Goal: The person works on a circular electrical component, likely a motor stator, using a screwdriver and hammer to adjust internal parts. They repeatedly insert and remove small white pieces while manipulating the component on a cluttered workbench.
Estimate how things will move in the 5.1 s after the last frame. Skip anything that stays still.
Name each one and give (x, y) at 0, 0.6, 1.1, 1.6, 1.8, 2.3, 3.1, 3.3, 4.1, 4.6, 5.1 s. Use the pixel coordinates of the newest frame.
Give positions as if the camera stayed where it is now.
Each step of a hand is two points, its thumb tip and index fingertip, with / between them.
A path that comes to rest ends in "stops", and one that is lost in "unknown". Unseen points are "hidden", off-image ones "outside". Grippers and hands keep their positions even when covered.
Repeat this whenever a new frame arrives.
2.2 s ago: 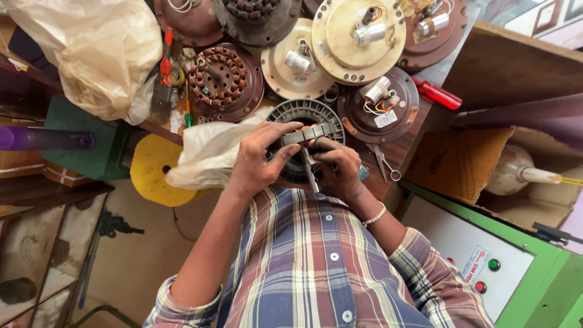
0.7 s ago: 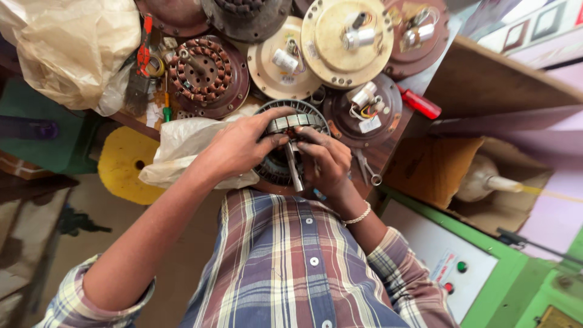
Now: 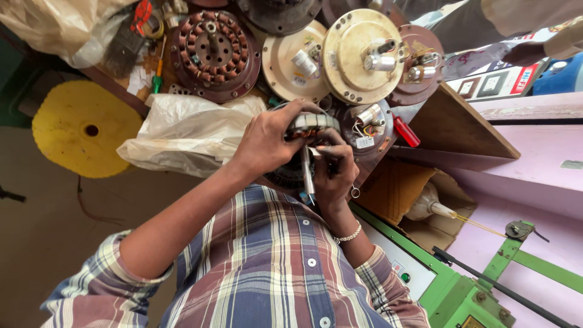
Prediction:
copper-wound stator with steel shaft: (308, 125) (304, 125) (308, 141) (307, 141) (305, 142) (306, 142) (309, 147) (313, 145) (311, 142) (308, 142) (306, 145)
small white insulation piece: (314, 151) (316, 163) (329, 151) (314, 153) (313, 154) (312, 150) (317, 155) (317, 153) hidden hidden hidden
left hand: (310, 138)/(315, 107) (307, 138)/(311, 112) (309, 152)/(317, 130) (309, 154)/(317, 130) (308, 155)/(317, 130) (304, 160)/(319, 131) (306, 159)/(309, 142) (307, 157)/(308, 140) (304, 153)/(302, 140) (304, 154)/(298, 142) (302, 160)/(299, 141)
right hand: (315, 147)/(324, 146) (320, 157)/(326, 155) (333, 152)/(340, 151) (326, 162)/(324, 151) (325, 162)/(321, 150) (320, 156)/(324, 149) (323, 161)/(323, 155) (324, 163)/(322, 155) (321, 162)/(319, 149) (323, 161)/(315, 150) (321, 159)/(314, 148)

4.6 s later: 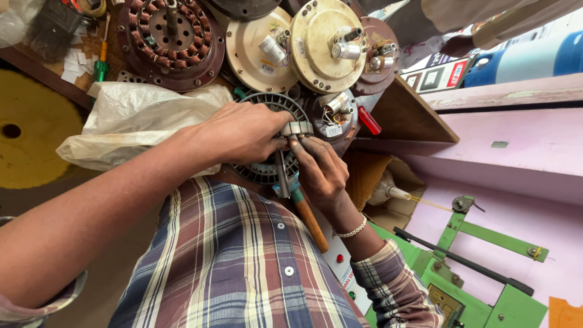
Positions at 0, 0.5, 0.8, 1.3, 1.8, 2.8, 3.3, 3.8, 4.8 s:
left hand: (283, 143)/(275, 130) (281, 149)/(276, 129) (282, 149)/(279, 129) (279, 147)/(281, 127) (281, 148)/(282, 127) (283, 144)/(298, 117) (280, 144)/(304, 113) (286, 143)/(297, 117) (282, 159)/(280, 121)
right hand: (303, 150)/(295, 138) (302, 148)/(294, 136) (302, 148)/(296, 139) (304, 155)/(296, 139) (305, 156)/(294, 138) (307, 164)/(298, 136) (302, 163)/(304, 138) (303, 152)/(298, 135) (285, 158)/(300, 117)

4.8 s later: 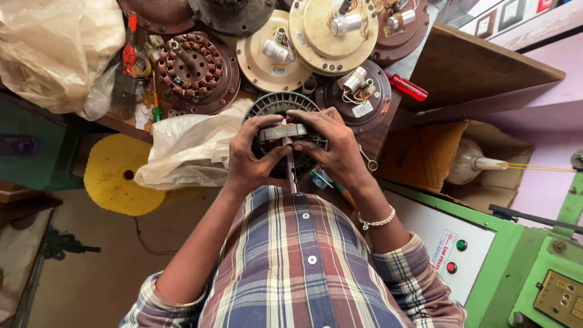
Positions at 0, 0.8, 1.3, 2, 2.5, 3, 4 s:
copper-wound stator with steel shaft: (284, 133) (290, 130) (286, 130) (286, 130) (288, 122) stops
left hand: (291, 151)/(278, 119) (284, 148)/(276, 120) (291, 145)/(276, 120) (292, 143)/(281, 119) (289, 137)/(282, 113) (292, 130)/(283, 111) (287, 131)/(278, 123)
right hand: (293, 150)/(292, 110) (293, 144)/(297, 107) (296, 142)/(297, 106) (295, 141)/(294, 106) (301, 135)/(308, 107) (303, 130)/(304, 119) (310, 131)/(307, 121)

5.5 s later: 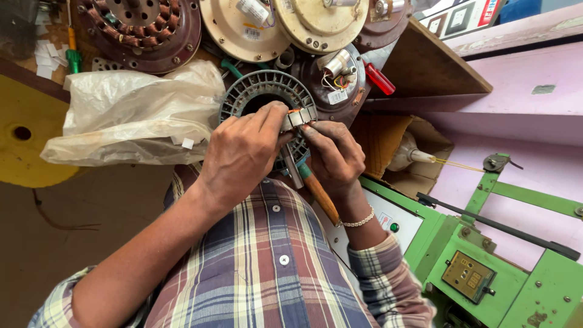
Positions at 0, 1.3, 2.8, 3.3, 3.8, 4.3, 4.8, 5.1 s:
copper-wound stator with steel shaft: (289, 121) (284, 140) (296, 133) (306, 131) (301, 132) (295, 137) (292, 136) (292, 133)
large green-handled screwdriver: hidden hidden (297, 163) (297, 163) (297, 163) (285, 166) (401, 161) (407, 155)
left hand: (285, 136)/(280, 109) (290, 151)/(284, 125) (290, 157)/(292, 126) (292, 148)/(301, 132) (289, 149)/(296, 131) (290, 155)/(289, 129) (282, 158)/(284, 122) (279, 156)/(291, 125)
right hand: (307, 132)/(306, 127) (290, 152)/(297, 119) (313, 155)/(334, 127) (348, 153)/(338, 151) (322, 162)/(318, 158) (280, 153)/(290, 149) (398, 155)/(401, 146) (399, 160)/(420, 143)

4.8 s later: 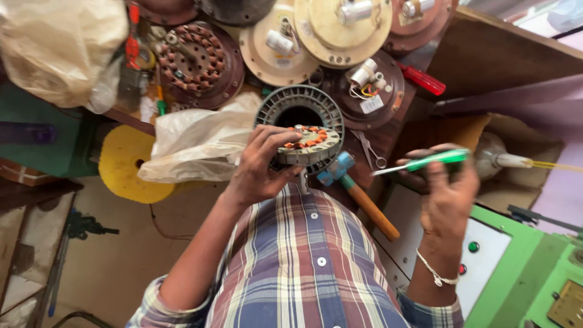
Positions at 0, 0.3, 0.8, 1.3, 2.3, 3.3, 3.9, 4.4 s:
copper-wound stator with steel shaft: (306, 147) (306, 145) (303, 143) (304, 145) (302, 145) (303, 135) stops
large green-handled screwdriver: (422, 163) (409, 155) (347, 157) (345, 159) (333, 153) (356, 134) (351, 140) (351, 140)
left hand: (300, 168)/(295, 135) (298, 167)/(303, 137) (297, 171)/(310, 132) (298, 170)/(315, 137) (298, 168)/(314, 139) (301, 151)/(302, 123) (301, 148)/(301, 123) (306, 150)/(306, 124)
right hand: (425, 157)/(431, 148) (411, 161)/(439, 142) (344, 167)/(357, 154) (344, 167)/(359, 156) (324, 159)/(332, 145) (351, 139)/(364, 117) (344, 140)/(358, 125) (350, 146)/(365, 125)

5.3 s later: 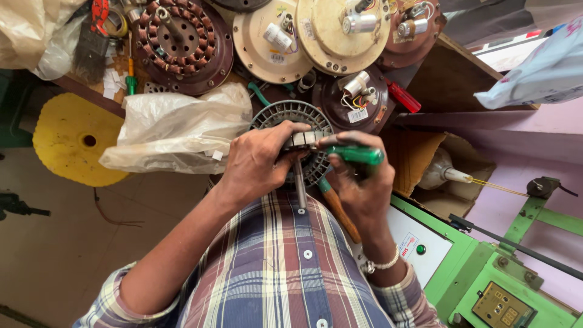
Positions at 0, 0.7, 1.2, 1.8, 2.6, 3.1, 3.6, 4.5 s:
copper-wound stator with steel shaft: (297, 141) (310, 148) (297, 144) (300, 142) (296, 148) (304, 152) (304, 151) (299, 149)
large green-handled screwdriver: (341, 151) (366, 169) (378, 174) (364, 156) (343, 149) (380, 177) (359, 188) (329, 195)
left hand: (298, 154)/(304, 128) (304, 162)/(311, 125) (282, 174)/(295, 136) (296, 167)/(295, 146) (299, 170)/(287, 164) (300, 181)/(297, 149) (300, 171)/(307, 143) (301, 169)/(309, 140)
right hand: (329, 155)/(343, 135) (350, 174)/(362, 159) (371, 175)/(380, 167) (355, 162)/(368, 147) (336, 158)/(341, 141) (362, 177)/(373, 163) (347, 188)/(359, 177) (315, 188)/(325, 177)

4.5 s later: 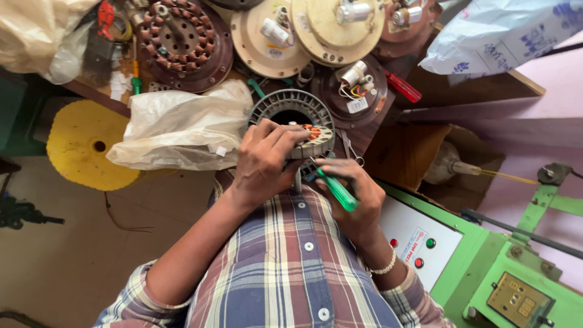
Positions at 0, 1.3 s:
large green-handled screwdriver: (330, 183) (383, 166)
right hand: (316, 178)/(325, 166) (376, 172)/(384, 156)

